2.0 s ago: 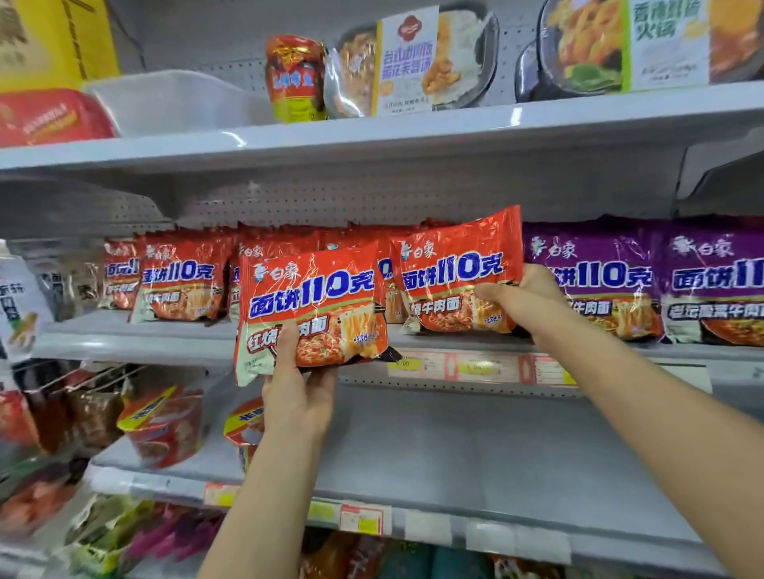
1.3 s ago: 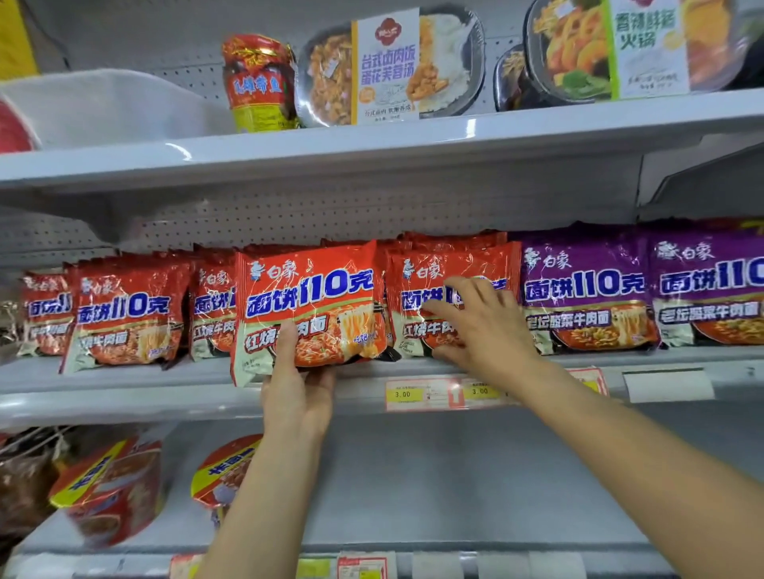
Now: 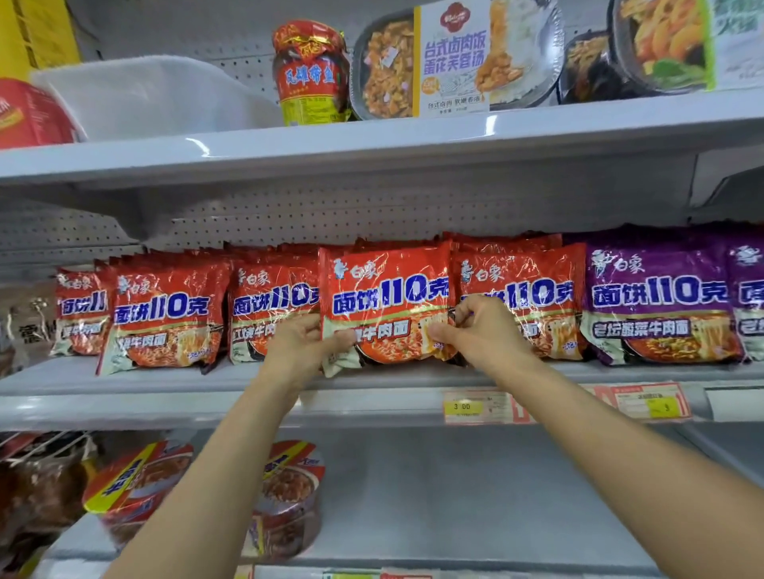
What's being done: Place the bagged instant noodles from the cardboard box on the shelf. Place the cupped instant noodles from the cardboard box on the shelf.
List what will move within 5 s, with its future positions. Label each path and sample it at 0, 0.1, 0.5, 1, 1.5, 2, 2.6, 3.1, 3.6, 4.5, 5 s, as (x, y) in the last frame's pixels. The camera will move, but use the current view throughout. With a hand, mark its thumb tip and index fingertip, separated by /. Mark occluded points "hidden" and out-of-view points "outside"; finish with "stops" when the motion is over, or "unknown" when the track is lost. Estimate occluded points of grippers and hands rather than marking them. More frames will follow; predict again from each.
left hand: (356, 338)/(349, 327) (362, 343)/(354, 330) (364, 334)/(329, 288) (354, 337)/(325, 302) (408, 396)/(397, 375) outside outside outside outside outside outside
right hand: (427, 327)/(452, 328) (428, 335)/(455, 335) (429, 325)/(446, 305) (446, 339)/(456, 315) (482, 384)/(478, 359) outside outside outside outside outside outside

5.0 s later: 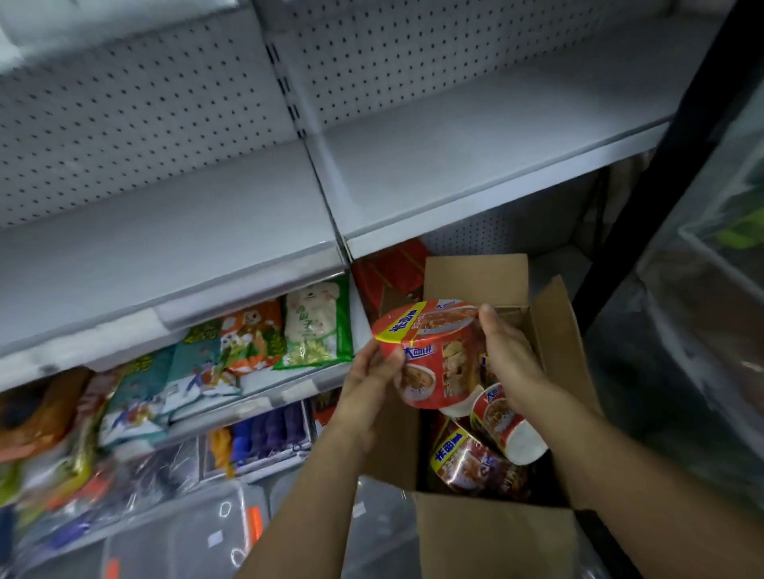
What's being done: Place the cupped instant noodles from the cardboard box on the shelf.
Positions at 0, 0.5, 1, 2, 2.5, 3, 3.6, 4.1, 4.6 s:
red instant noodle cup with yellow stripe: (430, 355) (257, 454) outside outside outside outside outside outside outside
left hand: (407, 354)/(392, 340) (80, 491)/(183, 434) unknown
right hand: (489, 300)/(463, 314) (365, 403)/(299, 373) unknown

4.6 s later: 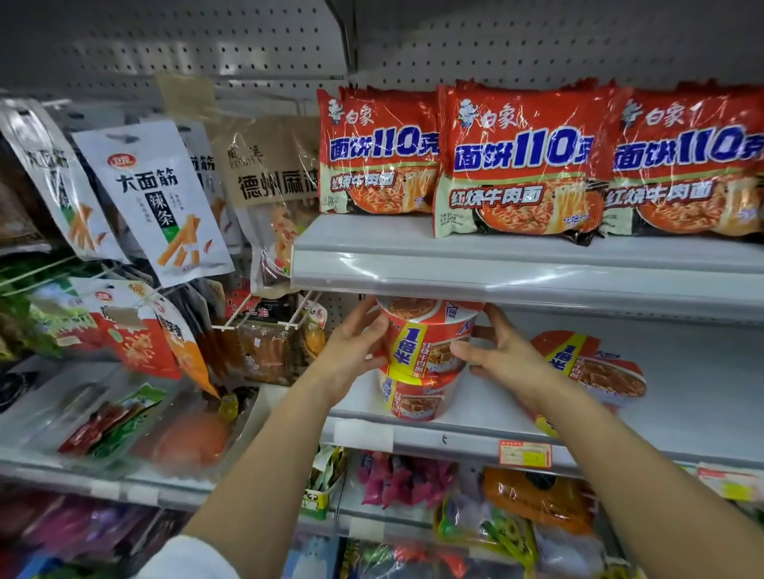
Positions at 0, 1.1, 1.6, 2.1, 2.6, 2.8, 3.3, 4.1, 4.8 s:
red instant noodle cup with yellow stripe: (426, 337) (421, 337) (417, 336) (402, 326) stops
left hand: (391, 316)/(386, 294) (348, 325)/(346, 321) (352, 303)/(368, 309) (528, 398)/(539, 394) outside outside outside outside outside
right hand: (447, 344)/(466, 299) (458, 354)/(486, 315) (463, 374)/(462, 322) (717, 430)/(694, 409) outside outside outside outside outside

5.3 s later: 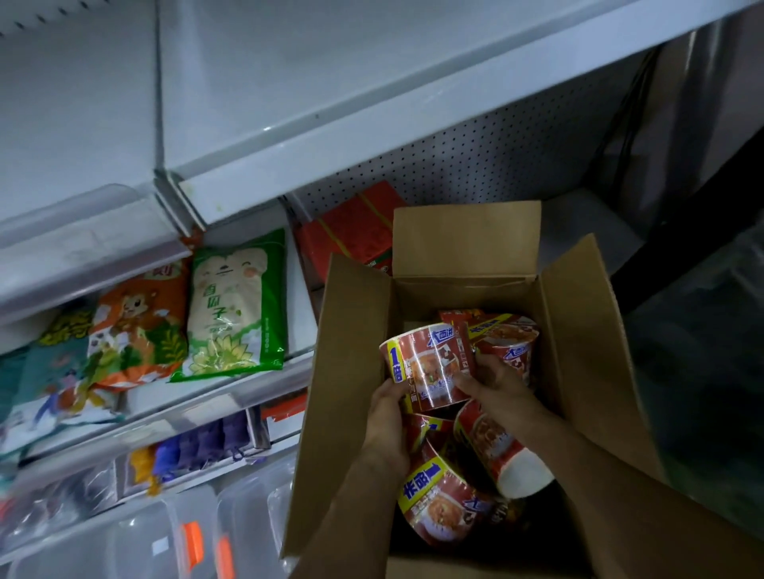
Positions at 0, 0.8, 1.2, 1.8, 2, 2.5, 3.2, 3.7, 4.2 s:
dark red instant noodle cup with yellow stripe: (426, 367) (252, 481) hidden hidden hidden hidden outside outside outside
left hand: (416, 384)/(419, 381) (117, 536)/(177, 503) unknown
right hand: (450, 372)/(457, 359) outside/(320, 473) unknown

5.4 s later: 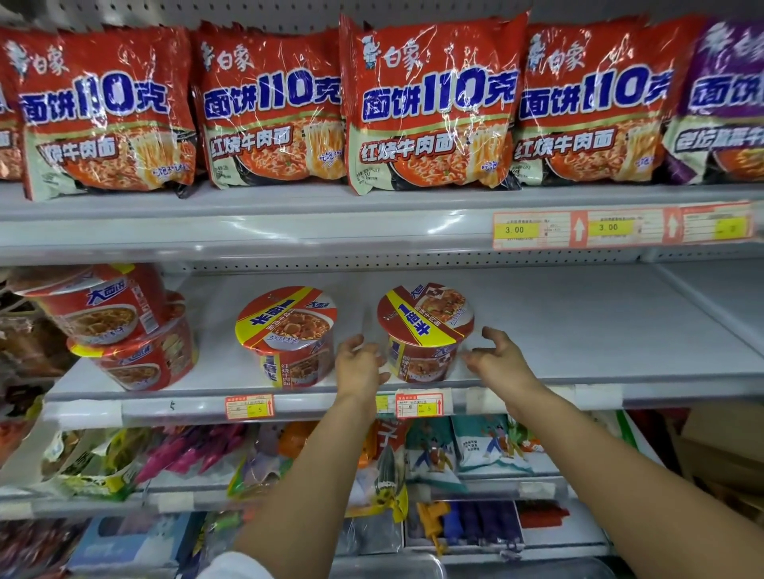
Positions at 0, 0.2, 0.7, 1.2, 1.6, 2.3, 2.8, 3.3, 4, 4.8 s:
left hand: (371, 348)/(364, 336) (382, 362)/(375, 351) (546, 423)/(551, 422) outside outside outside outside outside outside outside
right hand: (461, 351)/(480, 328) (483, 374)/(489, 349) (656, 445)/(646, 417) outside outside outside outside outside outside outside

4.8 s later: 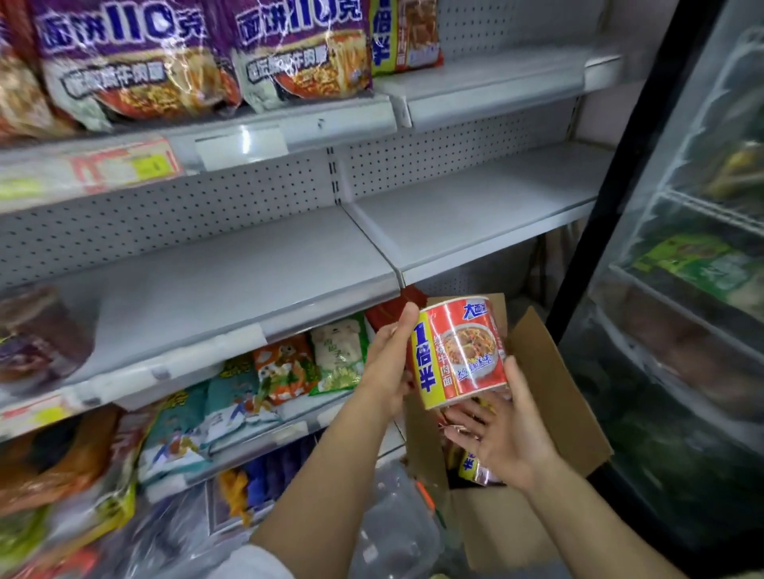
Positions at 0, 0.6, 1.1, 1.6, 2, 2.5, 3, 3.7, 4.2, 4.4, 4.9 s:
red instant noodle cup with yellow stripe: (457, 352) (281, 385) outside outside outside outside outside outside outside stops
left hand: (421, 309)/(422, 326) (198, 344)/(234, 360) outside outside outside outside outside outside outside outside outside
right hand: (501, 362)/(462, 377) (293, 393)/(310, 377) outside outside outside outside outside outside outside outside outside

